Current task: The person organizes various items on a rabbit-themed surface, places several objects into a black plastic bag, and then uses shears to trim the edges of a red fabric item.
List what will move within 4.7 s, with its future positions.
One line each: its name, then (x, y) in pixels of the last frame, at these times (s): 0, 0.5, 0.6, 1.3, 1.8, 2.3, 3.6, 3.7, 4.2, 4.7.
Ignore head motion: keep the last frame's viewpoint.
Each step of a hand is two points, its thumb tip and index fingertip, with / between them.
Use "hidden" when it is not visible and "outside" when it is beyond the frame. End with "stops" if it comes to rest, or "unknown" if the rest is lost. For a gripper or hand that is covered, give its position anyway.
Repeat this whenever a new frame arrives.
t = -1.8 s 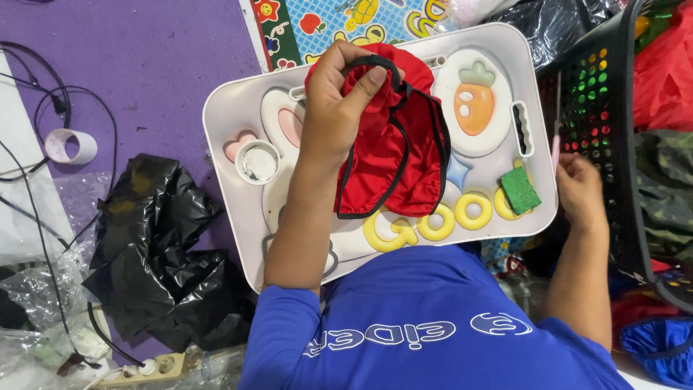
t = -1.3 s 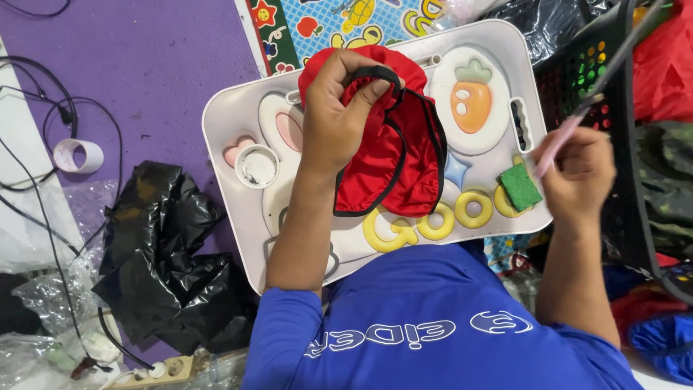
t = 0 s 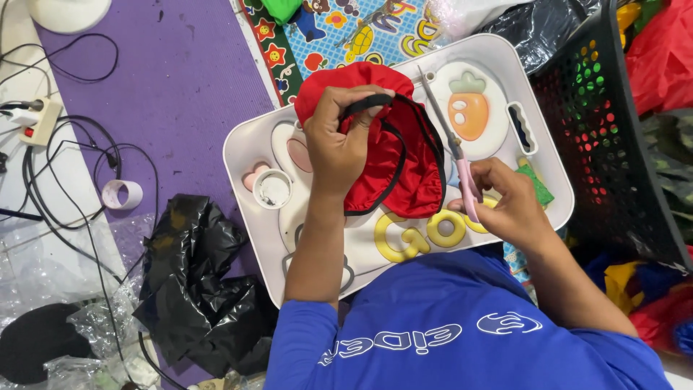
red fabric item with black trim: (381, 143) (384, 139) (384, 139) (386, 141) (391, 155) (392, 171) (390, 173) (386, 173) (385, 169) (385, 160)
pink-handled scissors: (455, 144) (440, 151) (441, 151) (444, 151) (479, 139) (445, 157) (467, 150) (480, 135) (464, 150) (452, 150)
left hand: (382, 100)/(379, 98) (387, 106)/(382, 106) (386, 106)/(381, 107) (388, 107)/(381, 106) (386, 103)/(384, 100) (383, 111)/(385, 105) (393, 118)/(394, 108) (392, 119)/(387, 107) (394, 120)/(388, 102) (390, 115)/(381, 102)
right hand: (449, 203)/(462, 180) (457, 203)/(459, 180) (455, 200)/(459, 180) (453, 199)/(463, 180) (460, 196)/(479, 170) (465, 201)/(464, 180) (473, 182)/(481, 172) (471, 181)/(495, 163) (485, 194)/(494, 169) (468, 192)/(481, 175)

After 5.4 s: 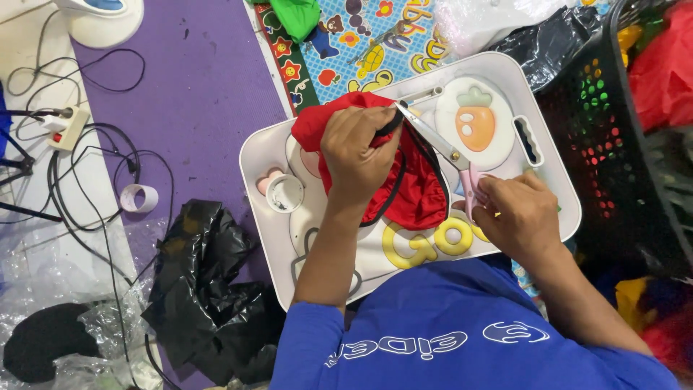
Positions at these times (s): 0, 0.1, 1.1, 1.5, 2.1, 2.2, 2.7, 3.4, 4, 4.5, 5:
red fabric item with black trim: (397, 168) (397, 167) (399, 169) (399, 165) (409, 173) (408, 174) (408, 178) stops
pink-handled scissors: (455, 157) (456, 155) (453, 153) (480, 149) (467, 163) (466, 163) (467, 163) (472, 162) (472, 163) (474, 159) (468, 163)
left hand: (404, 114)/(394, 116) (403, 113)/(394, 114) (405, 112)/(395, 115) (400, 114)/(394, 105) (398, 124)/(396, 112) (398, 124)/(395, 112) (398, 130)/(396, 116) (402, 133)/(401, 122) (399, 138)/(401, 126) (401, 136)/(403, 127) (398, 126)/(397, 115)
right hand: (473, 196)/(480, 189) (474, 197)/(481, 187) (476, 194)/(480, 183) (476, 208)/(496, 184) (484, 221)/(492, 187) (490, 217)/(493, 187) (488, 212)/(496, 189) (498, 215)/(502, 189) (501, 213)/(501, 189) (503, 205)/(506, 186) (477, 221)/(493, 191)

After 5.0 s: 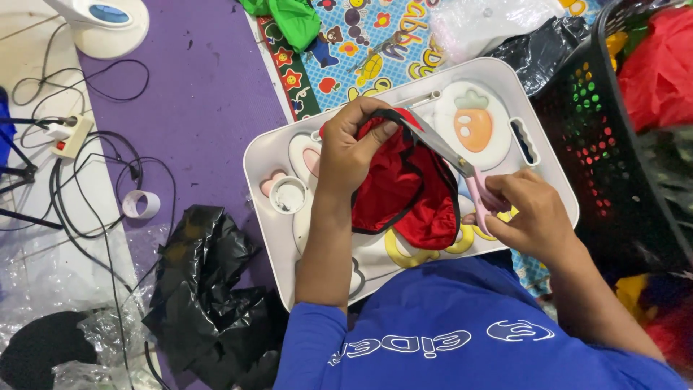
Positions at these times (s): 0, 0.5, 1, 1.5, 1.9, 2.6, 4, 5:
red fabric item with black trim: (403, 179) (402, 179) (403, 172) (406, 169) (405, 165) (385, 166) (350, 136) (360, 140)
pink-handled scissors: (462, 164) (464, 159) (480, 141) (467, 161) (464, 160) (416, 144) stops
left hand: (395, 128)/(394, 117) (397, 130)/(395, 117) (401, 130)/(400, 115) (403, 130)/(401, 117) (393, 127)/(394, 124) (365, 133)/(374, 141) (339, 141)/(336, 134) (370, 144)/(358, 108)
right hand: (473, 219)/(487, 190) (471, 209)/(484, 188) (488, 188)/(500, 181) (477, 202)/(489, 195) (473, 204)/(487, 192) (393, 131)/(397, 132) (364, 159)/(367, 144) (384, 129)/(382, 114)

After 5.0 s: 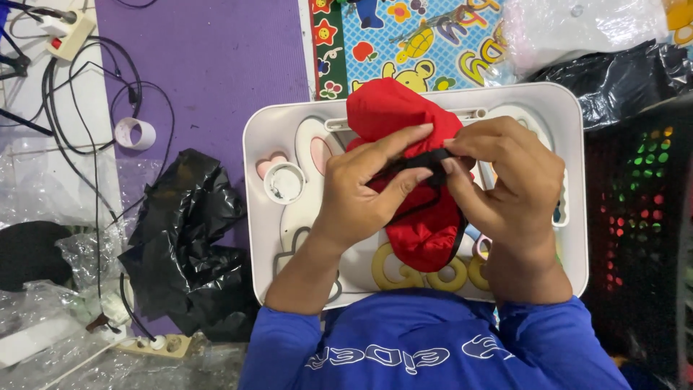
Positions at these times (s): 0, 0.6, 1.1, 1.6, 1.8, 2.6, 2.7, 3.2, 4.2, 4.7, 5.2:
red fabric item with black trim: (414, 171) (415, 180) (415, 184) (417, 194) (417, 194) (418, 195) (419, 195) (414, 197) (395, 218) (379, 231) (384, 236)
pink-handled scissors: (486, 195) (486, 195) (486, 195) (486, 195) (486, 195) (486, 195) (486, 195) (486, 195) (486, 195) (494, 211) (495, 209)
left hand: (424, 178)/(424, 133) (420, 167)/(423, 151) (417, 160)/(418, 149) (421, 167)/(420, 156) (420, 166)/(420, 155) (426, 169)/(420, 159) (426, 171)/(422, 159) (421, 169)/(421, 159) (402, 161)/(406, 150) (388, 163)/(404, 165) (391, 165)/(407, 169)
right hand: (447, 163)/(452, 150) (428, 167)/(437, 158) (433, 166)/(426, 139) (426, 172)/(434, 156) (425, 172)/(433, 154) (437, 161)/(435, 151) (437, 162)/(436, 155) (445, 142)/(446, 144) (533, 180)/(540, 174) (499, 244)/(525, 239) (480, 237)/(501, 237)

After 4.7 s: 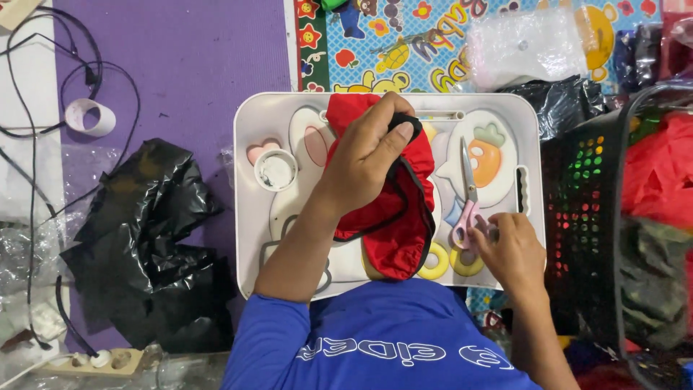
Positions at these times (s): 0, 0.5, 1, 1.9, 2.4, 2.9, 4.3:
red fabric item with black trim: (394, 193) (400, 196) (398, 194) (410, 196) (417, 198) (415, 197) (427, 195)
pink-handled scissors: (470, 197) (473, 194) (474, 188) (509, 188) (474, 188) (471, 192) (506, 177)
left hand: (406, 126)/(416, 132) (411, 126)/(422, 133) (418, 131)/(431, 134) (410, 131)/(428, 142) (419, 135)/(430, 150) (419, 147)/(436, 157) (434, 159)/(430, 132)
right hand: (473, 230)/(494, 225) (457, 224)/(476, 223) (472, 221)/(485, 218) (466, 234)/(479, 212) (449, 242)/(476, 207) (476, 238)/(486, 208) (504, 221)/(515, 208)

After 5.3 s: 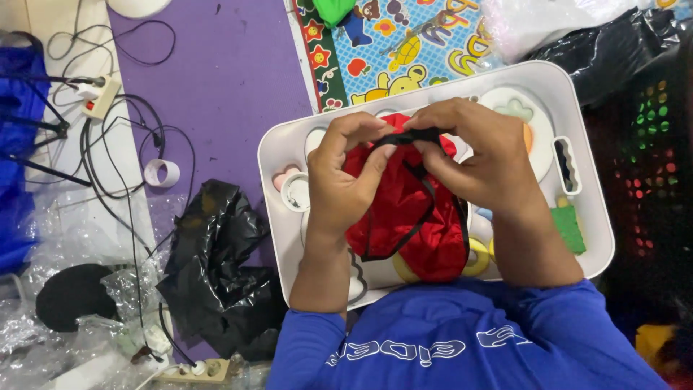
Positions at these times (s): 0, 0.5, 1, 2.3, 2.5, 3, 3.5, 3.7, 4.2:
red fabric item with black trim: (409, 200) (409, 177) (403, 169) (401, 175) (399, 176) (395, 182) (393, 187) (390, 189) (388, 185)
left hand: (393, 152)/(381, 124) (387, 135)/(382, 104) (380, 130)/(379, 109) (380, 136)/(375, 122) (371, 139)/(373, 121) (371, 140)/(377, 121) (384, 138)/(381, 123) (381, 136)/(379, 124) (381, 128)/(376, 122)
right hand: (425, 151)/(418, 126) (415, 109)/(414, 95) (412, 108)/(401, 92) (407, 120)/(404, 132) (403, 123)/(401, 135) (406, 110)/(401, 127) (401, 106)/(400, 128) (398, 108)/(396, 131) (387, 109)/(394, 102)

